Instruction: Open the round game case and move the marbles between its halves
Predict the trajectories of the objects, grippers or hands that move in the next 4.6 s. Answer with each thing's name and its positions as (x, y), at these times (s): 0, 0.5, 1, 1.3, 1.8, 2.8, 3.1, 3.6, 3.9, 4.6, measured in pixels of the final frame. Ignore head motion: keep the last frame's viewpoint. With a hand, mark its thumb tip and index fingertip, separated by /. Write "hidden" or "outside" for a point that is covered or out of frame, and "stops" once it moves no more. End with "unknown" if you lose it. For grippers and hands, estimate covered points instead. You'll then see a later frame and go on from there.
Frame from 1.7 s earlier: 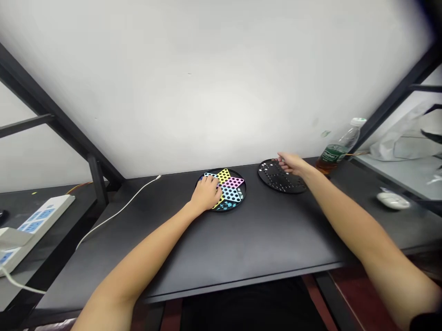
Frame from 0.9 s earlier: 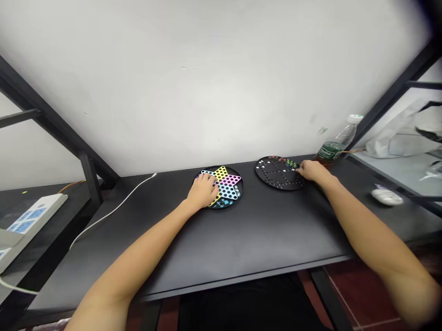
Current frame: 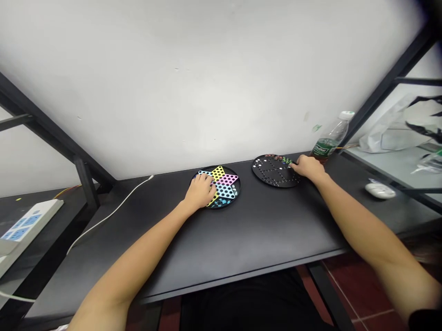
handful of pale glass marbles: hidden hidden hidden hidden hidden hidden hidden (246, 171) (239, 175) (285, 167)
right hand: (291, 166)/(298, 165) (295, 173)/(300, 171) (298, 170)/(299, 167) (283, 167)/(286, 167) (232, 186)/(235, 191) (229, 187)/(235, 193) (230, 184)/(234, 191) (240, 166)/(244, 172) (233, 176)/(237, 180) (283, 169)/(285, 168)

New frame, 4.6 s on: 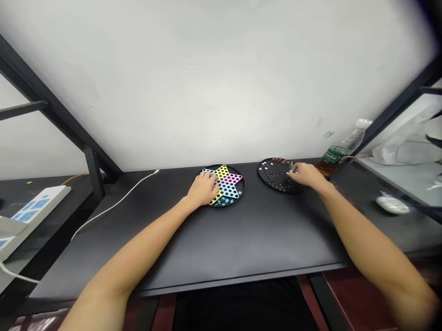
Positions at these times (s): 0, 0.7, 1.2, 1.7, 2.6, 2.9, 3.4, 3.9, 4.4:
handful of pale glass marbles: (291, 172) (302, 173) hidden hidden hidden hidden hidden hidden hidden
right hand: (290, 174)/(292, 173) (304, 175)/(302, 172) (308, 172)/(306, 174) (299, 175)/(303, 170) (304, 177)/(307, 173) (305, 174)/(309, 172) (233, 197)/(228, 193) (238, 182)/(240, 182) (237, 184)/(241, 185)

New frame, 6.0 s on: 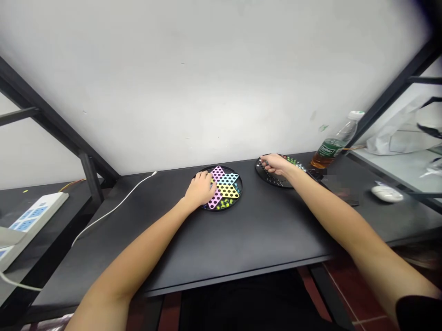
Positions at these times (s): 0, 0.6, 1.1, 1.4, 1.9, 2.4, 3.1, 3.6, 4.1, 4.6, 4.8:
right hand: (261, 158)/(263, 162) (269, 161)/(267, 155) (269, 160)/(268, 159) (268, 158)/(267, 158) (234, 188)/(236, 188) (235, 184)/(238, 191) (229, 185)/(236, 191) (240, 168)/(239, 175) (237, 186)/(239, 187) (268, 152)/(269, 152) (277, 151)/(274, 152)

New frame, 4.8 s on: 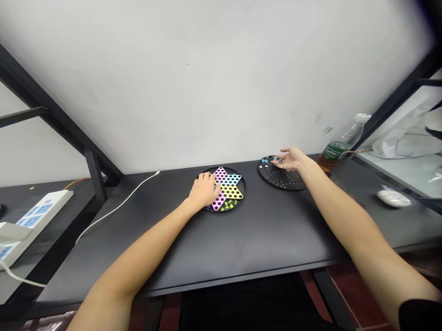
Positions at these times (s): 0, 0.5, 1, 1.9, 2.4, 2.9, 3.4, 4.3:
right hand: (280, 152)/(277, 153) (278, 150)/(273, 157) (258, 155)/(257, 158) (238, 182)/(239, 182) (236, 181)/(240, 186) (236, 176)/(241, 184) (242, 167)/(248, 174) (236, 182)/(239, 186)

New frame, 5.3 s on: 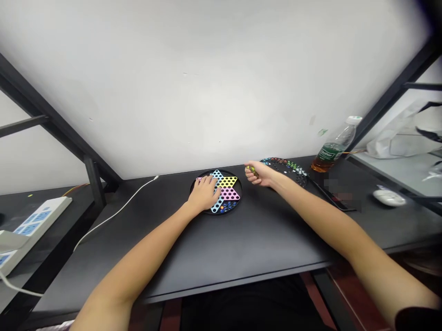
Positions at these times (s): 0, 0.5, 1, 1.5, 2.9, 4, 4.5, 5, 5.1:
handful of yellow marbles: (253, 171) (273, 161) stops
right hand: (244, 165)/(250, 170) (271, 161)/(277, 165) (271, 164)/(273, 162) (271, 163)/(274, 159) (283, 170)/(283, 169) (236, 197)/(237, 196) (237, 189)/(241, 190) (236, 190)/(242, 198) (236, 190)/(242, 197)

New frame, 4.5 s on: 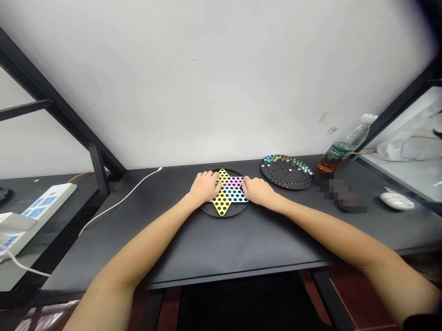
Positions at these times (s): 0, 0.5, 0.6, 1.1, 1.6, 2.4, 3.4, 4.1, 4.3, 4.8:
handful of dark blue marbles: hidden hidden hidden (253, 172) (276, 164) (267, 160) (264, 162) (264, 162) (264, 162) hidden
right hand: (241, 184)/(244, 185) (240, 185)/(244, 193) (240, 185)/(245, 192) (247, 168)/(253, 177) (272, 163)/(272, 163) (268, 165)/(266, 159) (248, 188)/(250, 189) (243, 187)/(245, 186) (243, 189)/(247, 192) (249, 176)/(252, 175)

